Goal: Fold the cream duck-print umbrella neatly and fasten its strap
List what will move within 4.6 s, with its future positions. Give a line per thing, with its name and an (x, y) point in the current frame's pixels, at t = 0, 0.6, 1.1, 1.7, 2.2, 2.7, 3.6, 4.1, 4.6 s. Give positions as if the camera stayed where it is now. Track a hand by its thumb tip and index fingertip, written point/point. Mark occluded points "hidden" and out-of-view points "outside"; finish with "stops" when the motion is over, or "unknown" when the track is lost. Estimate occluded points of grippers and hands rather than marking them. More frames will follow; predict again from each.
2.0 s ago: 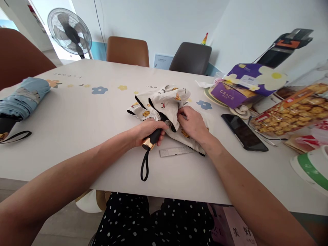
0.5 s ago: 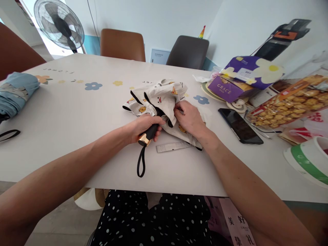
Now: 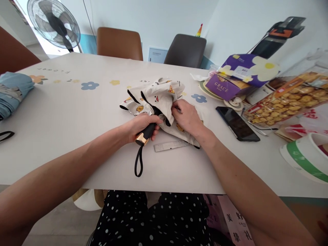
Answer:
cream duck-print umbrella: (156, 105) (156, 106) (156, 105) (156, 105) (156, 105) (156, 105) (152, 100) (154, 97) (156, 96)
left hand: (163, 122)/(158, 123) (163, 122)/(159, 123) (162, 122)/(158, 123) (163, 122)/(160, 122) (162, 122)/(160, 123) (163, 122)/(160, 123) (160, 116)/(157, 120) (156, 111)/(151, 113) (153, 107)/(148, 111)
right hand: (175, 109)/(171, 110) (175, 109)/(172, 110) (175, 109)/(171, 110) (175, 109)/(172, 110) (175, 109)/(171, 110) (175, 109)/(170, 108) (168, 107)/(168, 114) (189, 97)/(187, 98) (190, 95)/(187, 100)

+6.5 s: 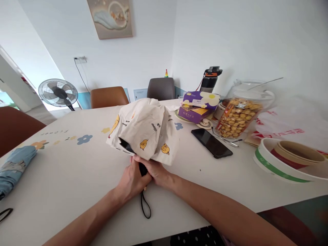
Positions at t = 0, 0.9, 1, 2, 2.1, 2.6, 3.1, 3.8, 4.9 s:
cream duck-print umbrella: (144, 134) (155, 127) (155, 128) (155, 130) (155, 131) (151, 131) (151, 132) (152, 131) (143, 135)
left hand: (148, 171)/(145, 160) (135, 153)/(132, 147) (137, 153)/(134, 146) (142, 140)/(142, 141) (138, 139)/(136, 138) (130, 138)/(131, 143) (128, 141)/(127, 146) (121, 127)/(122, 126) (127, 114)/(127, 115)
right hand: (136, 157)/(134, 156) (152, 145)/(155, 150) (152, 145)/(155, 149) (150, 146)/(154, 150) (151, 147)/(155, 151) (148, 147)/(153, 152) (149, 146)/(154, 152) (150, 147)/(156, 154) (148, 153)/(155, 158)

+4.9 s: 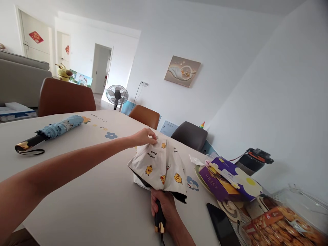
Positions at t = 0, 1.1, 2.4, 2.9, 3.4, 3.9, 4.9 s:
cream duck-print umbrella: (159, 168) (154, 168) (149, 168) (153, 171) (150, 171) (147, 178) (145, 178)
left hand: (158, 141)/(157, 142) (147, 126)/(144, 127) (140, 129)/(142, 128) (136, 144)/(137, 143) (140, 135)/(140, 138) (144, 140)/(144, 135) (136, 139)/(132, 142)
right hand: (152, 189)/(155, 200) (149, 192)/(152, 202) (149, 195)/(154, 205) (154, 195)/(158, 204) (155, 196)/(161, 205) (161, 208)/(167, 216) (159, 209)/(166, 217)

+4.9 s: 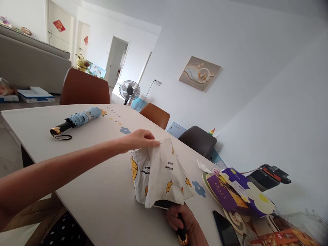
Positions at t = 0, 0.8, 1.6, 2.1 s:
cream duck-print umbrella: (162, 178) (162, 179) (160, 177) (163, 169)
left hand: (159, 140)/(154, 142) (192, 130)/(186, 132) (140, 147)/(138, 149) (159, 210)/(161, 209)
right hand: (171, 207)/(177, 216) (171, 208)/(176, 216) (171, 205)/(176, 214) (168, 197)/(172, 207)

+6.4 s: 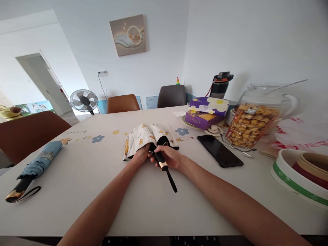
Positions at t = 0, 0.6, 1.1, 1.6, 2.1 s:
left hand: (149, 140)/(152, 137) (154, 143)/(153, 146) (143, 138)/(145, 136) (142, 142)/(145, 138) (148, 141)/(148, 146)

